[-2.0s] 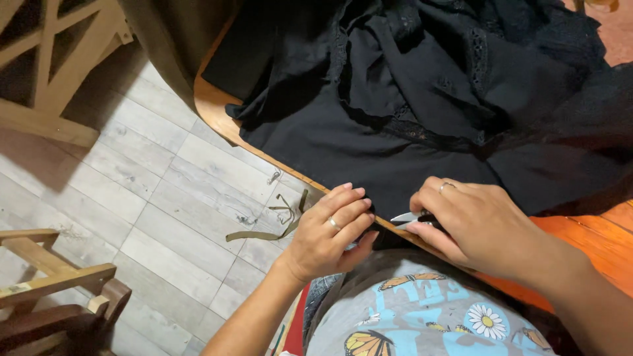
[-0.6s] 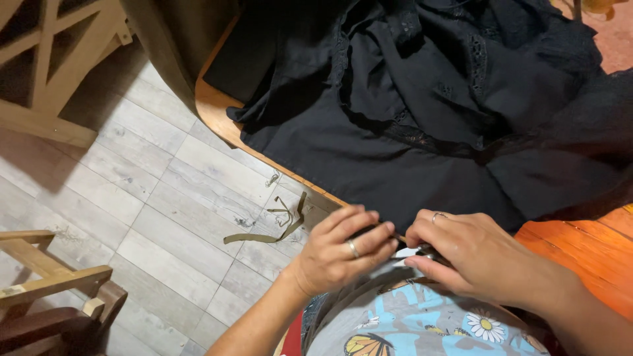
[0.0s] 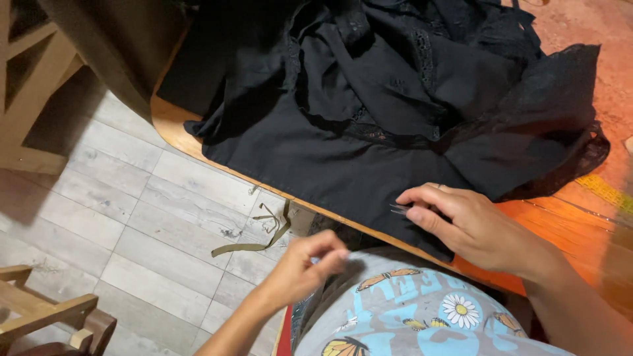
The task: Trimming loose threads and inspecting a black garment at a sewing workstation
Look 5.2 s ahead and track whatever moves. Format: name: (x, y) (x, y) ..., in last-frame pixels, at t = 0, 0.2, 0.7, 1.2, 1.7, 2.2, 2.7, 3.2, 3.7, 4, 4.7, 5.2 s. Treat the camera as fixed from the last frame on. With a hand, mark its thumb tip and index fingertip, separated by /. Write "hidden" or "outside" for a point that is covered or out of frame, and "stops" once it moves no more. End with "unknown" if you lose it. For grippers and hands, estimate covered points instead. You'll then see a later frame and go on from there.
thread snips: (415, 211) (417, 220) (418, 234) (414, 243) (416, 237) (419, 250) (433, 251) (434, 253) (435, 253) (437, 254) (306, 187) (293, 187)
left hand: (344, 251)/(342, 263) (291, 249)/(292, 252) (376, 255)/(373, 235) (376, 249)/(373, 223) (378, 247)/(373, 224) (379, 254)/(391, 239) (356, 250)/(355, 249) (372, 244)/(377, 235) (260, 222)/(264, 214) (182, 241)/(182, 209) (276, 211)/(253, 201) (268, 205)/(250, 202)
right hand: (412, 214)/(398, 204) (411, 225)/(409, 221) (406, 244)/(415, 234) (404, 255)/(413, 243) (403, 247)/(416, 236) (403, 261)/(414, 251) (422, 263)/(433, 256) (422, 266)/(432, 257) (423, 264)/(434, 260) (425, 265)/(433, 260) (300, 199)/(307, 181) (286, 200)/(293, 181)

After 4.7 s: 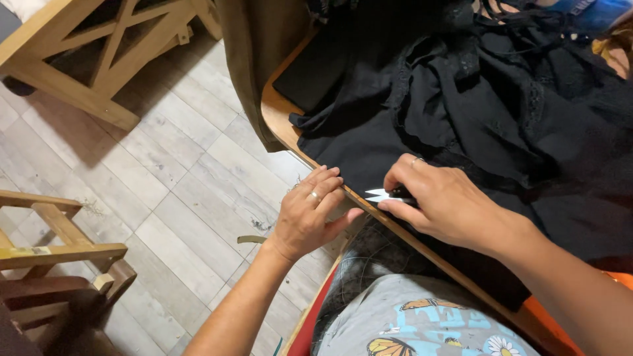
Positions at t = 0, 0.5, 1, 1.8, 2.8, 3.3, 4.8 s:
thread snips: (392, 196) (376, 192) (383, 231) (445, 222) (406, 214) (444, 290) (453, 264)
left hand: (363, 209)/(344, 195) (356, 202)/(340, 195) (354, 201)/(342, 191) (343, 207)/(352, 197) (382, 236)/(355, 229) (381, 230)/(355, 227) (417, 243)/(417, 234)
right hand: (384, 205)/(393, 191) (369, 202)/(379, 187) (373, 246)/(381, 230) (434, 226)/(436, 220) (396, 224)/(404, 210) (427, 303)/(438, 293) (442, 275)/(448, 265)

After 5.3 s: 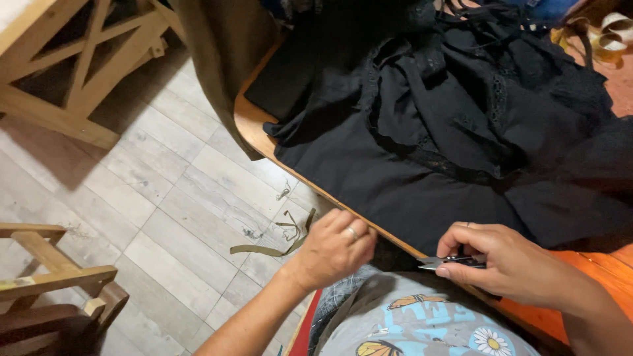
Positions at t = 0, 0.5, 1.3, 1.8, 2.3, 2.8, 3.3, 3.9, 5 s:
black lace-trimmed garment: (450, 132) (450, 132) (449, 141) (448, 140) (459, 151) (462, 146) (484, 142) (482, 138) (491, 143)
thread snips: (450, 262) (453, 267) (609, 304) (617, 308) (627, 313) stops
left hand: (376, 236)/(370, 233) (237, 222)/(240, 217) (310, 101)/(299, 82) (327, 93)/(311, 75) (331, 110)/(347, 78) (339, 125)/(347, 78) (356, 116)/(364, 60) (373, 90)/(377, 50) (376, 93)/(381, 77)
right hand: (439, 271)/(446, 268) (441, 276)/(448, 271) (603, 286)/(604, 285) (552, 232)/(577, 242) (603, 235)/(611, 219) (375, 140)/(390, 123) (397, 125)/(399, 70) (416, 96)/(422, 61) (426, 118)/(432, 102)

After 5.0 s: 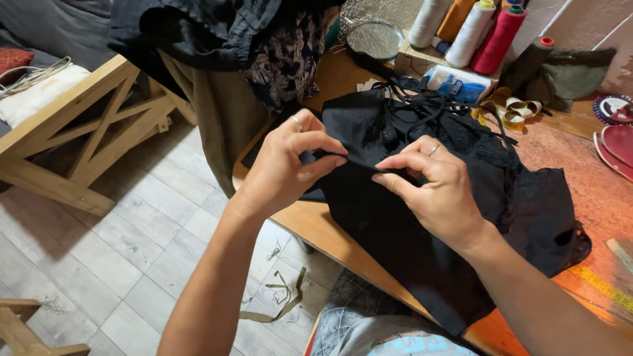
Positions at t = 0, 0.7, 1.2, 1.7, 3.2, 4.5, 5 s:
black lace-trimmed garment: (433, 192) (434, 195) (435, 195) (449, 199) (455, 193) (421, 184) (419, 189)
left hand: (340, 159)/(342, 150) (339, 171)/(360, 137) (341, 178)/(362, 142) (353, 184)/(370, 172) (435, 244)/(442, 214) (395, 230)/(395, 228) unknown
right hand: (378, 175)/(380, 164) (385, 182)/(389, 172) (384, 187)/(389, 176) (399, 209)/(402, 200) (463, 261)/(449, 237) (539, 294)/(543, 275) outside

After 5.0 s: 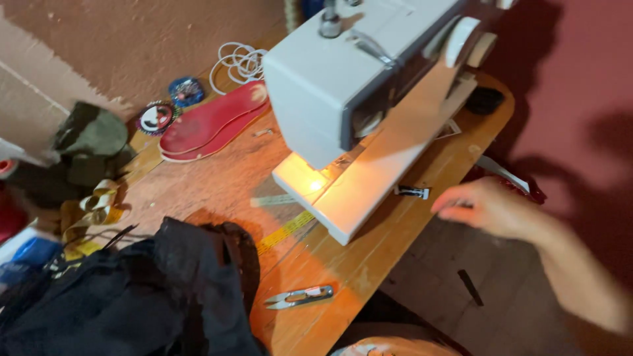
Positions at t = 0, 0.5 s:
right hand: (442, 216)/(434, 213) (402, 245)/(394, 246)

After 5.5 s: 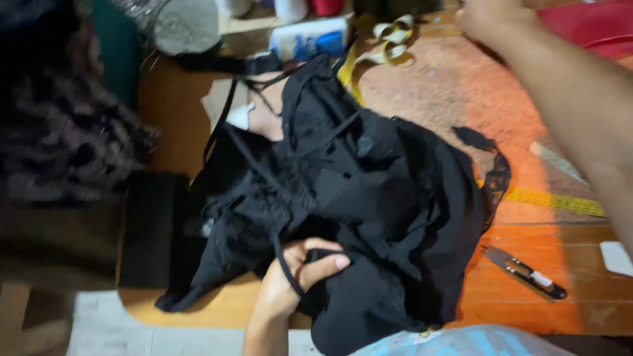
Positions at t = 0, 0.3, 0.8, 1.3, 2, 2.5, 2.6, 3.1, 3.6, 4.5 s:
black lace-trimmed garment: (356, 203) (346, 221) (342, 247) (328, 260) (323, 285) (319, 286) (317, 286) (315, 292) (317, 287) (315, 295)
sewing pin: hidden hidden hidden hidden outside outside outside outside (336, 344) (343, 353)
left hand: (343, 260)/(342, 253) (344, 267)/(342, 267) (326, 302)/(323, 290) (329, 332)/(323, 316) outside outside/(310, 349) (317, 353)/(309, 343) (317, 353)/(307, 341) (314, 354)/(304, 348) outside/(305, 355)
right hand: (462, 15)/(470, 6) (457, 43)/(480, 24) (482, 4)/(478, 13) (379, 347)/(371, 343) outside/(358, 355) outside outside outside (346, 343)/(343, 337) outside/(335, 342)

